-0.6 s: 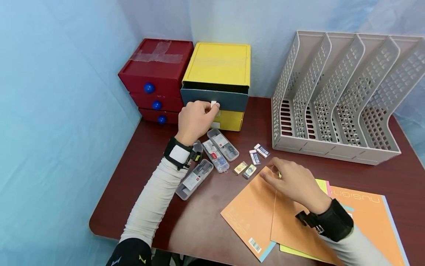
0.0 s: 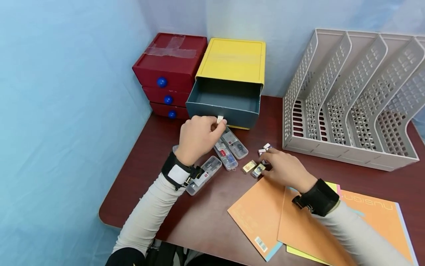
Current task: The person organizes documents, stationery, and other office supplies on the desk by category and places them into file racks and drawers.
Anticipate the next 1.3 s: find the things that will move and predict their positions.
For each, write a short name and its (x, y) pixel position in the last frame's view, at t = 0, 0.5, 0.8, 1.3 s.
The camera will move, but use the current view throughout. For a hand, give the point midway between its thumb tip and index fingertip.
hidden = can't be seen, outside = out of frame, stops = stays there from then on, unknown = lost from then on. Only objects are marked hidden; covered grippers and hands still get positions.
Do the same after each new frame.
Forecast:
grey and yellow eraser: (258, 171) (262, 171) (281, 148) (260, 93)
right hand: (262, 167) (267, 171) (284, 154) (267, 101)

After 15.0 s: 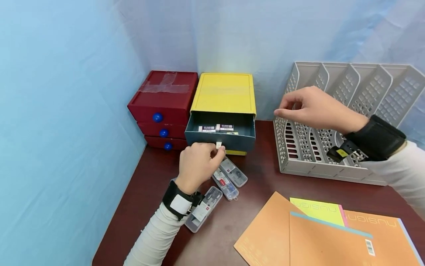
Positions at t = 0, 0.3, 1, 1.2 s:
dark teal drawer with white tab: (220, 132) (222, 129) (222, 118) (222, 117)
left hand: (220, 155) (220, 145) (223, 131) (222, 132)
right hand: (279, 116) (293, 134) (322, 183) (332, 178)

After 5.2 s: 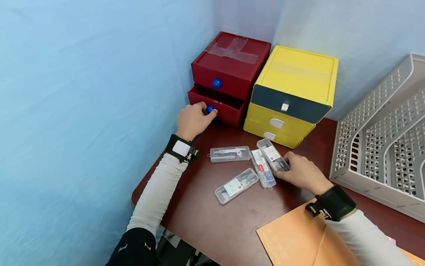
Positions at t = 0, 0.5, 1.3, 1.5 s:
red drawer with blue knob: (216, 104) (212, 110) stops
clear compass case with white label: (273, 156) (277, 159) (284, 143) (274, 131)
left hand: (212, 115) (204, 127) stops
right hand: (279, 168) (282, 169) (292, 156) (283, 144)

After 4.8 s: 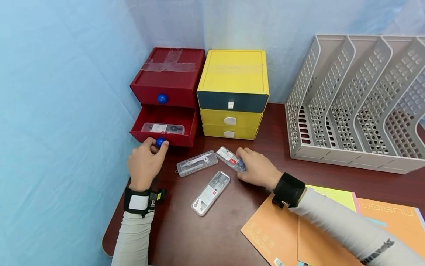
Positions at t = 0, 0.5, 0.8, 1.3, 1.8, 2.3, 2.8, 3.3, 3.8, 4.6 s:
clear case with blue compass and red logo: (231, 160) (235, 145) (204, 122) (168, 119) (161, 127) stops
clear compass case with white label: (211, 193) (211, 193) (211, 193) (211, 193) (211, 193) (211, 193) (208, 196) (213, 191) (228, 178) (167, 117)
right hand: (239, 166) (245, 152) (217, 130) (181, 123) (172, 130) (177, 129) (212, 190) (223, 184) (238, 178) (176, 120)

